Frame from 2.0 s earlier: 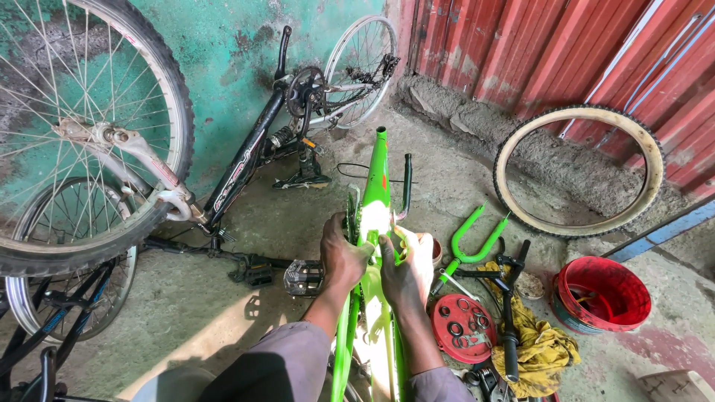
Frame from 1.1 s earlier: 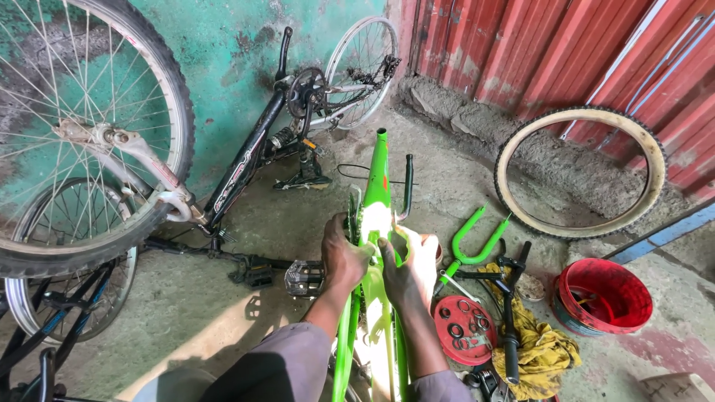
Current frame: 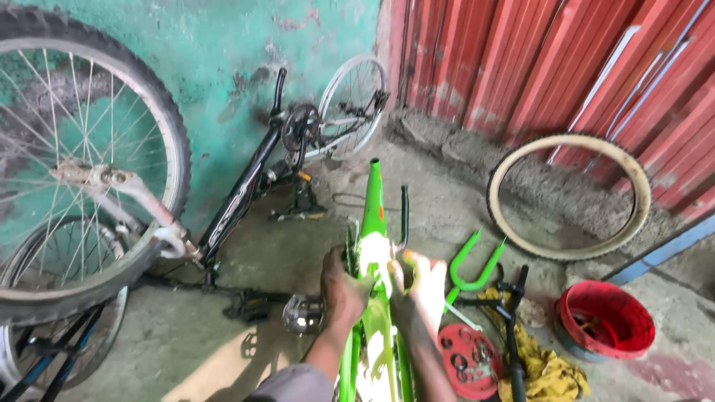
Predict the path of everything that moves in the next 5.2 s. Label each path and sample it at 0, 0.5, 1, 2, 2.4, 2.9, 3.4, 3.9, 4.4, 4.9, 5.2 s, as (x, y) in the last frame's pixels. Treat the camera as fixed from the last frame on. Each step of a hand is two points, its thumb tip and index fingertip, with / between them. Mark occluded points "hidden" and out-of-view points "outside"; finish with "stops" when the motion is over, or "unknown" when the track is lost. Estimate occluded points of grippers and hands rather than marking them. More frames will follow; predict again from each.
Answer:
light green rag: (407, 271) (399, 264) (402, 248) (394, 251) (392, 276) (392, 248) (396, 256) (394, 269) stops
right hand: (388, 268)/(403, 257) (372, 260)/(393, 248) (380, 247)/(401, 236) (374, 245)/(396, 234) (371, 270)/(385, 276) (371, 240)/(395, 243) (379, 246)/(394, 239) (371, 257)/(385, 252) (381, 253)/(399, 249) (368, 258)/(392, 238) (401, 249)/(406, 242)

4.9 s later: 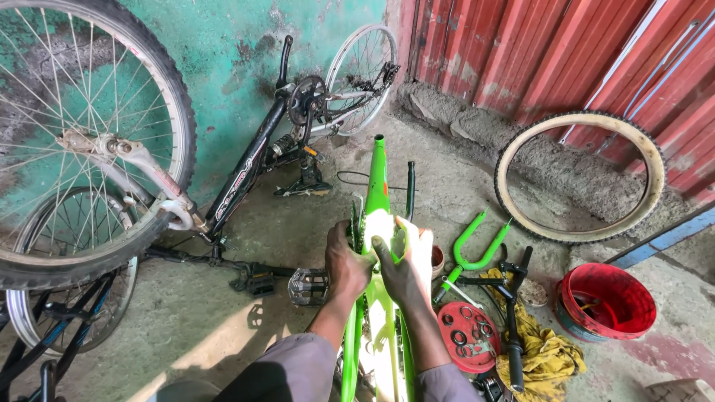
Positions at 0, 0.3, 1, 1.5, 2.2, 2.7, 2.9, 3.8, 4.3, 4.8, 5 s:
light green rag: (399, 242) (401, 245) (420, 264) (417, 263) (416, 261) (404, 241) (398, 236) (397, 246) (398, 251) (394, 239) (396, 243)
right hand: (372, 237)/(397, 218) (406, 229)/(411, 222) (397, 221)/(404, 239) (401, 229)/(402, 237) (394, 225)/(397, 232) (387, 239)/(400, 223) (375, 238)/(396, 219) (376, 240)/(401, 230) (375, 244)/(394, 236) (369, 246)/(394, 216) (371, 245)/(394, 221)

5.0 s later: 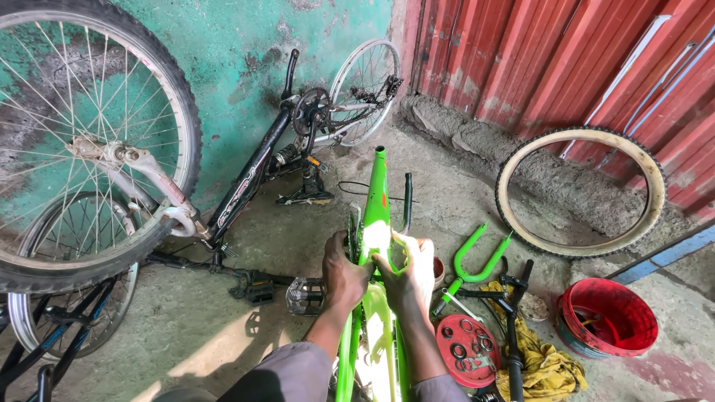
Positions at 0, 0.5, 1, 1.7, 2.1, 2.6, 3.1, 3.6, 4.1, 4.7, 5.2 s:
right hand: (373, 258)/(396, 234) (373, 256)/(399, 232) (393, 254)/(397, 251) (386, 249)/(399, 232) (377, 255)/(394, 252) (378, 250)/(398, 234) (379, 264)/(392, 261) (376, 243)/(398, 231) (378, 255)/(400, 250) (372, 253)/(397, 246) (373, 244)/(399, 231)

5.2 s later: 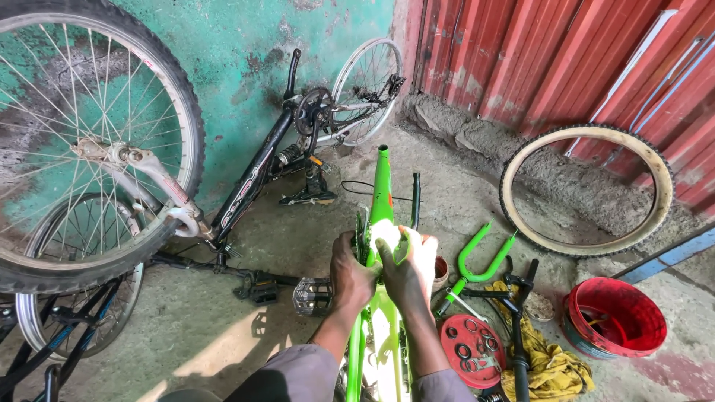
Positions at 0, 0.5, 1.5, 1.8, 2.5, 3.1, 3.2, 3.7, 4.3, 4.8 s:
light green rag: (401, 249) (402, 260) (402, 259) (397, 266) (403, 250) (401, 249) (402, 249) (405, 256) (398, 263) (408, 248)
right hand: (375, 241)/(400, 228) (380, 253)/(401, 245) (377, 253)/(398, 244) (373, 258)/(391, 262) (379, 249)/(401, 239) (380, 245)/(402, 231) (378, 244)/(400, 229) (384, 253)/(400, 241) (380, 253)/(394, 263) (385, 247)/(402, 232)

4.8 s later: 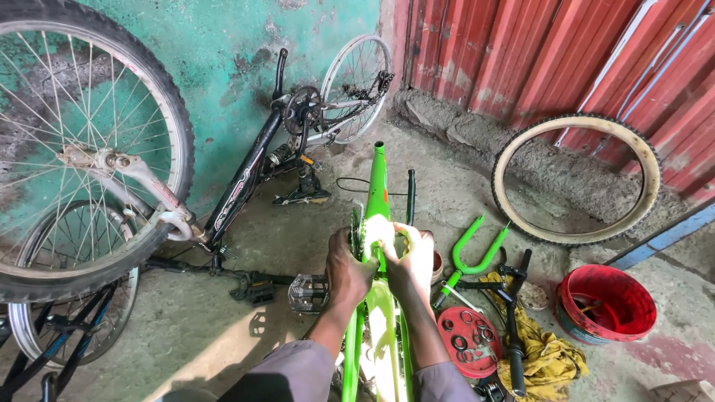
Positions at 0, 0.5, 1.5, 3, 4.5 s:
right hand: (379, 243)/(395, 228) (384, 247)/(395, 244) (377, 248)/(392, 229) (380, 245)/(394, 229) (383, 250)/(394, 250)

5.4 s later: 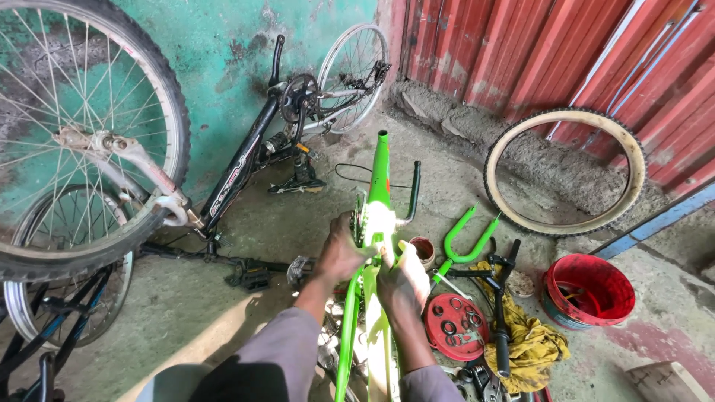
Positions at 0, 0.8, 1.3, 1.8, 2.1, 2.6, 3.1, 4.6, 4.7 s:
left hand: (369, 244)/(350, 216) (340, 233)/(338, 242) (346, 223)/(353, 216) (346, 222)/(355, 218) (354, 231)/(353, 217) (370, 247)/(350, 220) (353, 198)/(345, 205) (356, 229)/(333, 209) (358, 234)/(331, 211)
right hand: (382, 251)/(399, 248) (383, 243)/(406, 239) (381, 248)/(405, 241) (382, 250)/(409, 240) (380, 255)/(413, 236) (387, 247)/(409, 229) (382, 247)/(401, 238) (374, 245)/(392, 216) (373, 249)/(388, 219)

